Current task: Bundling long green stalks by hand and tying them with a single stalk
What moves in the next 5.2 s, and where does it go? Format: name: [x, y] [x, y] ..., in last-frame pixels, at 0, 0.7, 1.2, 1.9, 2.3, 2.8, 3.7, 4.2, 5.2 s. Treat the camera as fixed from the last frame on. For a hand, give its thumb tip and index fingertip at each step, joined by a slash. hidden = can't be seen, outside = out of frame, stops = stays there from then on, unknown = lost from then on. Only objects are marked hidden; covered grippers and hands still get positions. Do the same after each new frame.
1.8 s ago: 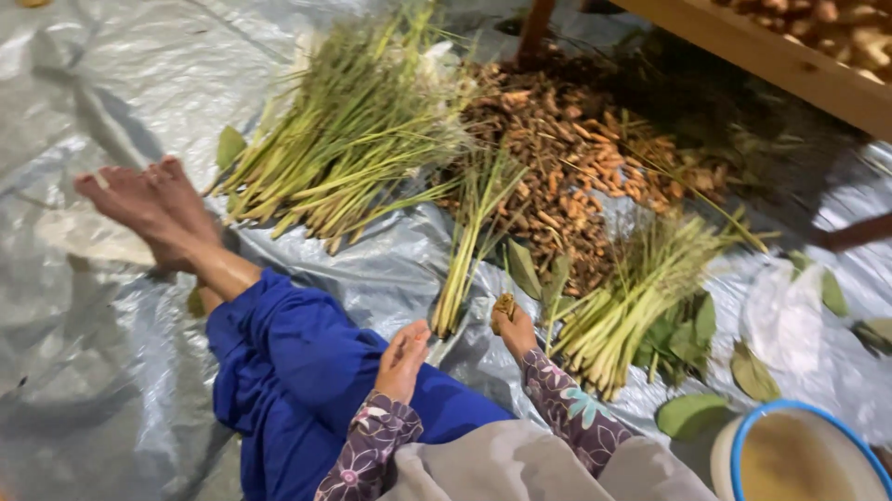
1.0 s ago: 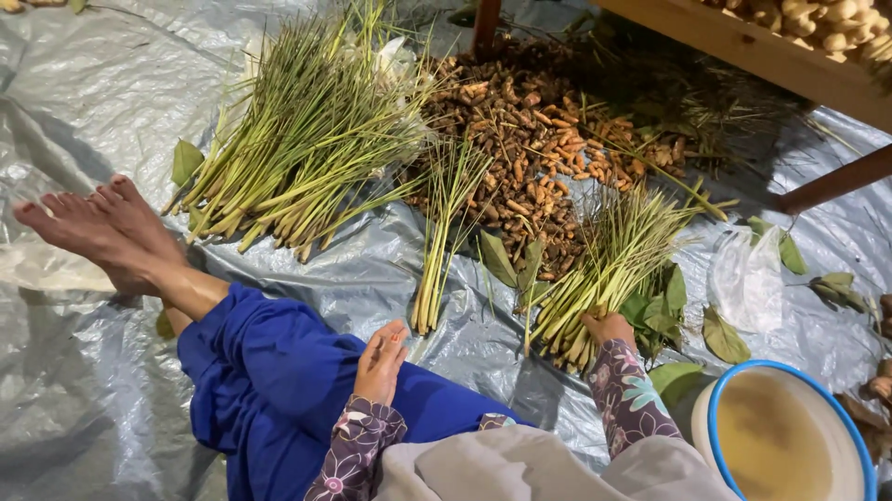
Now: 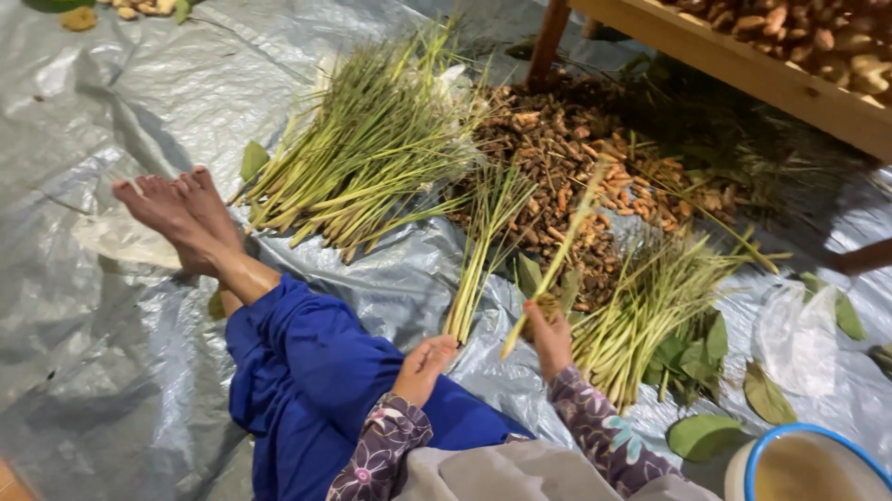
long green lemongrass stalk: [555, 262] [446, 249] [443, 248] [459, 250] [461, 245] [462, 251] [462, 251] [451, 253] [470, 253]
crumpled yellow-brown wiping rag: [546, 305] [465, 326] [456, 325] [445, 320] [451, 309] [454, 297] [451, 297] [450, 328] [472, 285]
right hand: [519, 306]/[529, 303] [480, 306]/[455, 311] [470, 324]/[459, 316] [440, 324]/[431, 319] [445, 309]/[437, 315] [450, 293]/[443, 298] [465, 280]/[442, 282] [447, 340]/[432, 331] [487, 274]/[464, 270]

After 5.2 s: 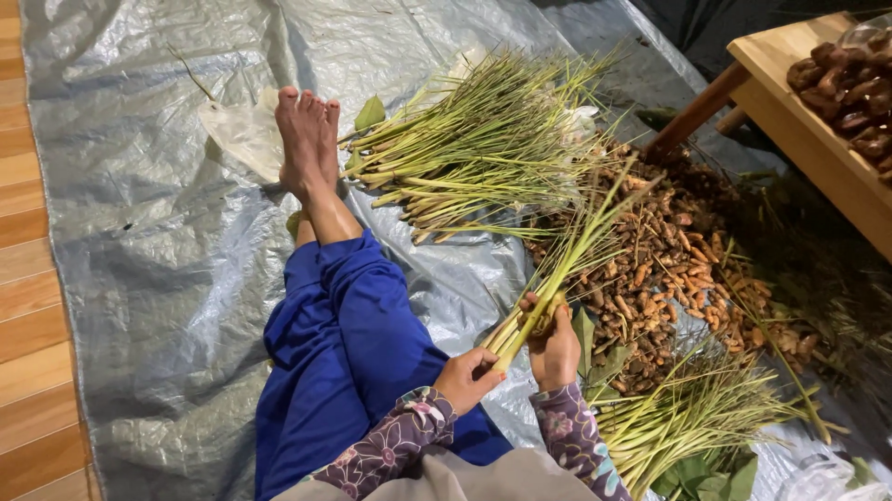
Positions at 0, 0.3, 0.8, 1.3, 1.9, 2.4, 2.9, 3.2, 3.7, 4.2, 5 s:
long green lemongrass stalk: [556, 281] [536, 272] [544, 276] [551, 282] [555, 287] [533, 275] [553, 280] [555, 279] [555, 298] [534, 308] [544, 316]
crumpled yellow-brown wiping rag: [545, 312] [510, 343] [519, 333] [538, 318] [545, 316] [511, 346] [527, 332] [536, 323] [546, 313] [528, 326] [548, 312]
left hand: [502, 374]/[499, 366] [499, 362]/[498, 356] [500, 370]/[501, 362] [507, 384]/[500, 373] [503, 378]/[503, 382] [495, 363]/[504, 360] [500, 376]/[510, 363] [502, 380]/[511, 366] [506, 389]/[509, 384] [505, 381]/[510, 384] [509, 395]/[504, 402]
right hand: [566, 308]/[543, 295] [542, 334]/[515, 320] [510, 335]/[501, 328] [530, 316]/[529, 306] [558, 310]/[538, 302] [506, 351]/[495, 333] [522, 334]/[520, 319] [531, 323]/[529, 309] [549, 312]/[546, 302] [524, 325]/[522, 313] [546, 308]/[544, 300]

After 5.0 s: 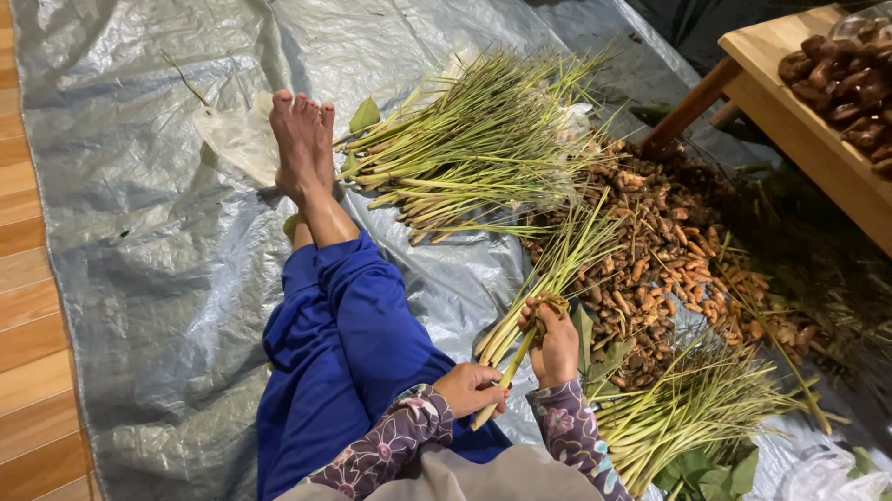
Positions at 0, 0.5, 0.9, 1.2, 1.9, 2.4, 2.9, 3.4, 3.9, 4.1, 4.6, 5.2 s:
long green lemongrass stalk: [542, 313] [544, 315] [521, 291] [528, 295] [534, 307] [540, 313] [545, 311] [541, 305] [533, 297] [538, 298] [537, 305] [542, 315]
crumpled yellow-brown wiping rag: [546, 309] [556, 299] [543, 320] [507, 344] [526, 324] [543, 310] [553, 300] [544, 310] [509, 347] [511, 346] [529, 327] [542, 314]
left hand: [509, 392]/[504, 400] [507, 392]/[504, 400] [499, 370]/[502, 374] [496, 367]/[498, 380] [503, 381]/[492, 395] [506, 388]/[497, 405] [506, 386]/[501, 401] [500, 374]/[502, 368] [499, 364]/[503, 355] [501, 369]/[501, 363] [503, 379]/[501, 374] [506, 389]/[507, 381]
right hand: [544, 305]/[542, 297] [564, 296]/[556, 288] [565, 313]/[555, 302] [503, 347]/[489, 336] [523, 324]/[519, 314] [541, 309]/[539, 298] [553, 295]/[551, 288] [570, 301]/[543, 293] [508, 350]/[491, 338] [507, 347]/[495, 335] [529, 324]/[522, 315] [544, 307]/[540, 300]

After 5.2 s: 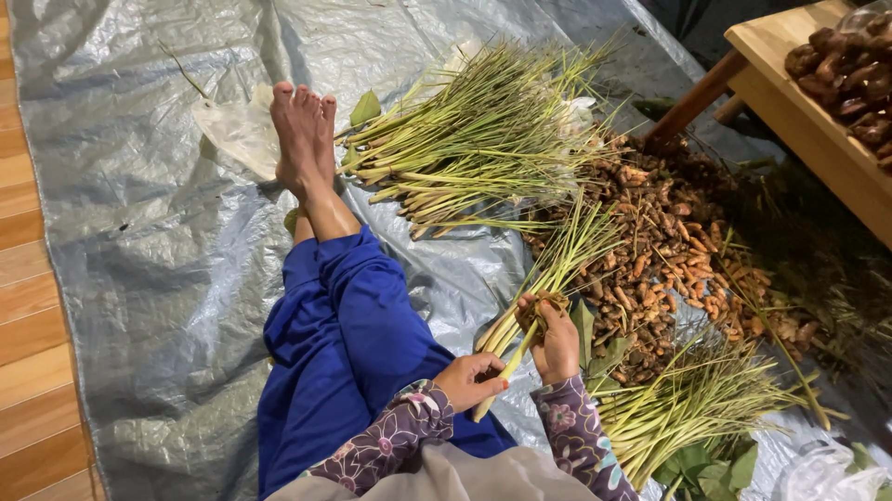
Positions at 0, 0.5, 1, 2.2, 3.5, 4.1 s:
crumpled yellow-brown wiping rag: [542, 309] [557, 297] [560, 300] [531, 321] [538, 311] [552, 299]
left hand: [506, 384]/[507, 376] [506, 385]/[505, 378] [499, 365]/[500, 357] [502, 370]/[503, 364] [504, 373]/[509, 363] [503, 377]/[508, 370]
right hand: [545, 303]/[540, 295] [556, 292]/[552, 286] [584, 299]/[566, 292] [533, 316]/[524, 311] [542, 303]/[533, 301] [558, 287]/[547, 287]

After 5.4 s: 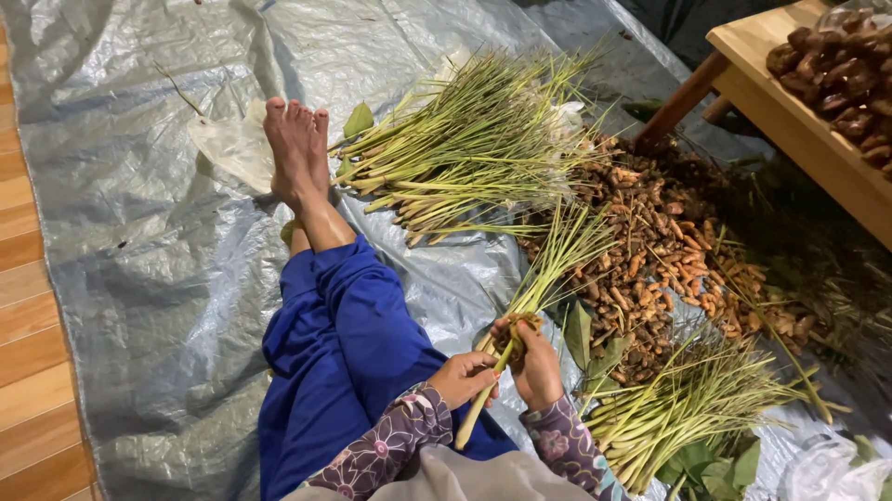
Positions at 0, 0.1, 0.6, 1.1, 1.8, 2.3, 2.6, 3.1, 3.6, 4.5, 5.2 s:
long green lemongrass stalk: [520, 328] [522, 328] [531, 330] [529, 328] [524, 313] [532, 322] [531, 324] [528, 320] [522, 313] [560, 284] [548, 274]
crumpled yellow-brown wiping rag: [517, 331] [523, 324] [547, 301] [550, 292] [517, 327] [546, 305] [549, 304] [546, 298] [554, 301] [546, 312] [529, 324]
left hand: [498, 374]/[503, 369] [497, 374]/[501, 373] [501, 384]/[500, 383] [499, 383]/[496, 380] [498, 373]/[486, 368] [502, 383]/[486, 377] [497, 374]/[494, 378] [497, 379]/[495, 378] [494, 369]/[491, 369] [489, 349]/[498, 363] [496, 363]/[500, 361]
right hand: [522, 323]/[507, 320] [527, 317]/[513, 313] [555, 290]/[544, 286] [569, 282]/[545, 279] [516, 324]/[505, 320] [551, 297]/[540, 293] [551, 296]/[540, 293] [550, 289]/[539, 287] [580, 297]/[561, 294] [545, 310]/[534, 309] [539, 322]/[524, 313]

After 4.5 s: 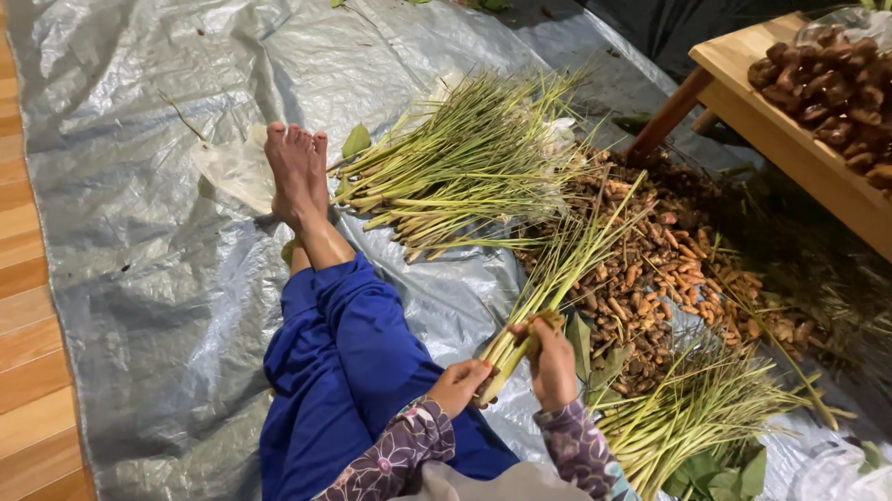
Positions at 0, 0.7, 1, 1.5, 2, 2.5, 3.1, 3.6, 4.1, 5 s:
long green lemongrass stalk: [556, 296] [545, 286] [543, 289] [545, 288] [546, 290] [552, 292] [545, 287] [547, 291] [552, 290] [536, 281]
crumpled yellow-brown wiping rag: [544, 324] [527, 336] [511, 352] [512, 349] [530, 329] [544, 316] [505, 360] [521, 343] [539, 322] [503, 361]
left hand: [489, 362]/[498, 376] [496, 376]/[500, 374] [499, 373]/[504, 377] [495, 376]/[503, 375] [498, 383]/[497, 391] [498, 384]/[499, 386] [491, 375]/[498, 361] [495, 385]/[506, 372] [499, 389]/[504, 386] [488, 367]/[493, 387]
right hand: [542, 322]/[532, 321] [537, 334]/[522, 326] [500, 360]/[485, 354] [502, 350]/[487, 353] [520, 328]/[511, 332] [545, 308]/[531, 310] [497, 365]/[488, 363] [514, 340]/[509, 338] [540, 314]/[527, 312] [502, 355]/[471, 358]

